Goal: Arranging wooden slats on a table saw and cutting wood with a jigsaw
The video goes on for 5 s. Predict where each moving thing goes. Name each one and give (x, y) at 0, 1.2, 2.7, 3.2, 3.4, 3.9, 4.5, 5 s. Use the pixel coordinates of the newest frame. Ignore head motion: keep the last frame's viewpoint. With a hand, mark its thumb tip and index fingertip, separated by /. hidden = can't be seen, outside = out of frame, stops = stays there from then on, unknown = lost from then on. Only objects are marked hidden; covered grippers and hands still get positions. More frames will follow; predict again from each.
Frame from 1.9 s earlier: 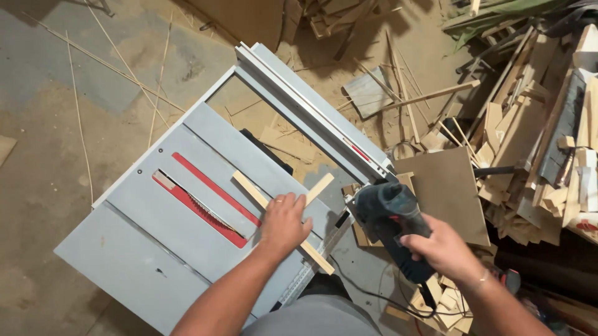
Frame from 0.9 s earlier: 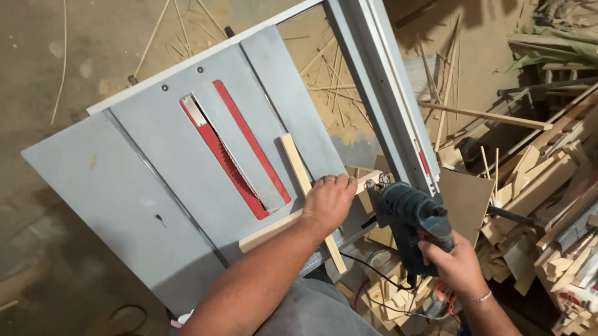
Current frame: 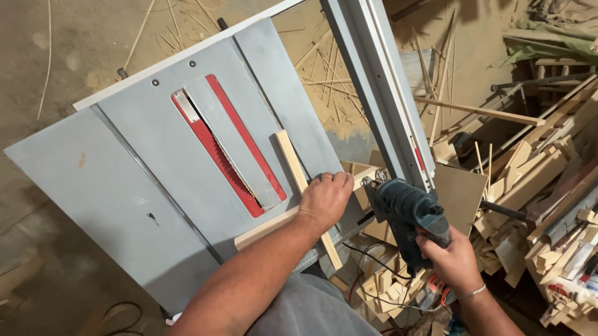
wooden slat cross: (309, 204) (310, 204) (312, 204) (312, 204) (312, 205) (314, 208) (335, 206) (320, 199)
dark teal jigsaw: (409, 217) (411, 215) (408, 210) (409, 209) (408, 210) (433, 248) (468, 264) (427, 232)
left hand: (337, 192)/(346, 175) (335, 195)/(346, 178) (335, 196)/(347, 180) (335, 196)/(347, 180) (348, 187)/(349, 182) (342, 211)/(352, 208) (345, 253)/(353, 249) (346, 198)/(351, 176)
right hand: (420, 240)/(424, 242) (417, 237)/(423, 243) (416, 231)/(420, 234) (415, 230)/(421, 238) (413, 231)/(417, 235) (440, 271)/(438, 269) (471, 288)/(469, 282) (429, 252)/(433, 248)

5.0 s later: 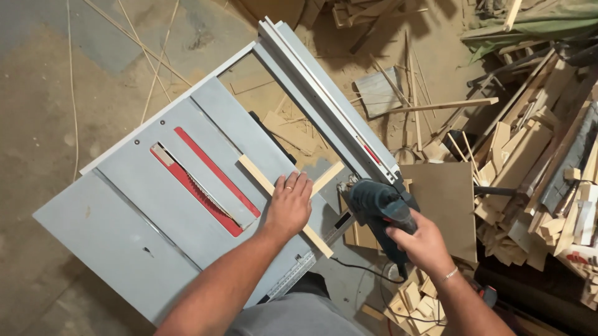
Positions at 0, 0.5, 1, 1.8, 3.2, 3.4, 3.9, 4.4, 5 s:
wooden slat cross: (287, 207) (283, 209) (286, 210) (286, 210) (284, 208) (285, 209) (304, 240) (301, 212) (284, 208)
dark teal jigsaw: (381, 214) (371, 198) (370, 196) (369, 193) (369, 190) (367, 189) (401, 211) (407, 230) (376, 211)
left hand: (311, 202)/(309, 181) (301, 201)/(307, 184) (298, 203)/(307, 184) (297, 205)/(307, 186) (304, 197)/(305, 187) (305, 198)/(306, 187) (324, 240)/(329, 243) (308, 239)/(314, 239) (304, 204)/(303, 187)
right hand: (387, 231)/(391, 227) (382, 216)/(383, 212) (381, 213)/(390, 216) (382, 210)/(389, 214) (380, 207)/(384, 209) (377, 206)/(382, 208) (414, 234)/(416, 231) (418, 249)/(422, 250) (381, 228)/(385, 226)

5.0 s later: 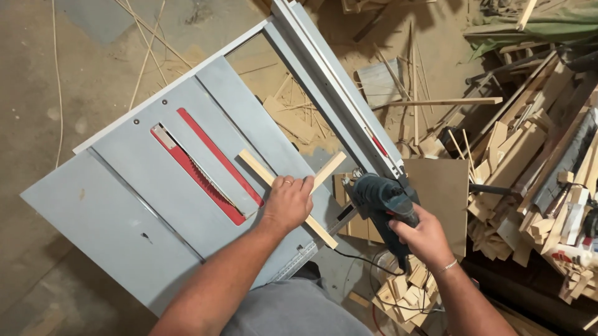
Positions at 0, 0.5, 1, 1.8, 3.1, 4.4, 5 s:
wooden slat cross: (291, 200) (290, 198) (290, 198) (292, 198) (291, 198) (323, 221) (307, 192)
dark teal jigsaw: (385, 207) (374, 188) (377, 185) (379, 184) (374, 181) (451, 217) (404, 229)
left hand: (311, 197)/(310, 179) (307, 195)/(312, 175) (308, 197)/(311, 175) (307, 197)/(312, 176) (306, 195)/(312, 177) (325, 239)/(343, 232) (326, 198)/(325, 172)
right hand: (389, 224)/(393, 223) (382, 205)/(385, 202) (387, 202)/(391, 202) (390, 201)/(395, 204) (385, 198)/(389, 202) (460, 241)/(464, 249) (414, 243)/(414, 241)

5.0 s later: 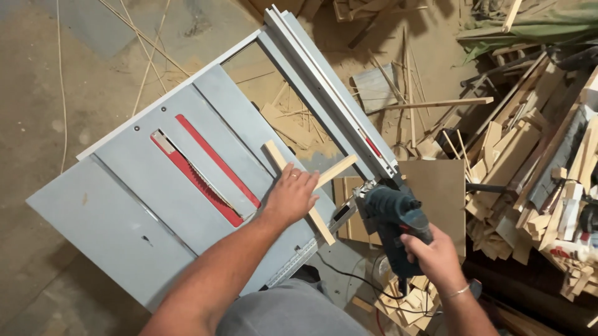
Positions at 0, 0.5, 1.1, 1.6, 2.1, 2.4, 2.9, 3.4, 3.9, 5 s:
wooden slat cross: (300, 192) (288, 201) (286, 199) (286, 200) (285, 201) (286, 201) (285, 201) (285, 200) (286, 201) (288, 211)
dark teal jigsaw: (395, 224) (370, 197) (372, 187) (371, 186) (369, 184) (368, 184) (365, 183) (365, 182) (360, 182) (396, 320)
left hand: (319, 197)/(317, 172) (303, 200)/(305, 182) (300, 196)/(303, 179) (300, 199)/(305, 180) (301, 200)/(304, 180) (301, 201)/(305, 181) (301, 200)/(305, 181) (301, 199)/(305, 180) (300, 200)/(304, 181) (200, 329)/(190, 322)
right hand: (404, 237)/(405, 236) (379, 213)/(383, 213) (383, 204)/(386, 204) (381, 204)/(387, 205) (380, 201)/(384, 203) (378, 200)/(381, 201) (376, 200)/(379, 201) (376, 197)/(379, 198) (370, 197)/(374, 198) (413, 331)/(400, 323)

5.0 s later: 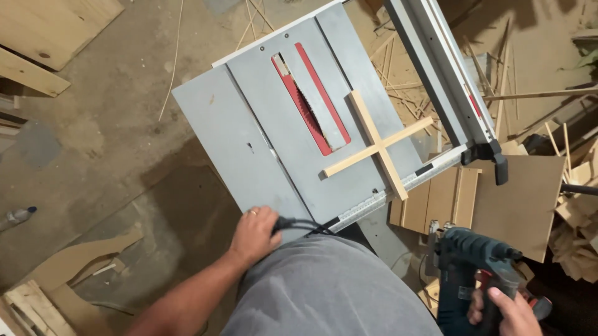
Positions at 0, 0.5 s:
dark teal jigsaw: (472, 273) (453, 300)
black and white extension cord socket: (262, 223) (274, 230)
left hand: (278, 233)/(272, 224) (295, 240)/(289, 234)
right hand: (492, 284)/(475, 278) (472, 303)/(465, 289)

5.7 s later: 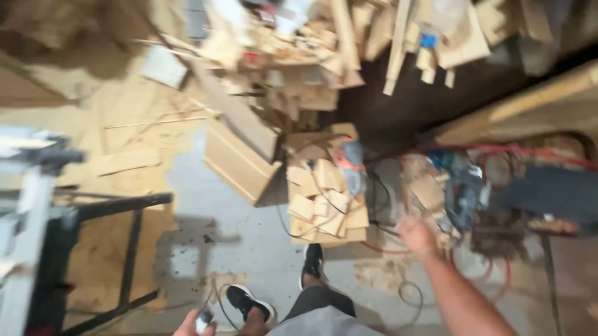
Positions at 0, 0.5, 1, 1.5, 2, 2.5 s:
black and white extension cord socket: (204, 323) outside outside outside outside outside
black power plug with cord: (400, 231) outside outside outside outside outside
left hand: (214, 322)/(209, 314) outside outside outside outside outside
right hand: (399, 226)/(400, 226) outside outside outside outside outside

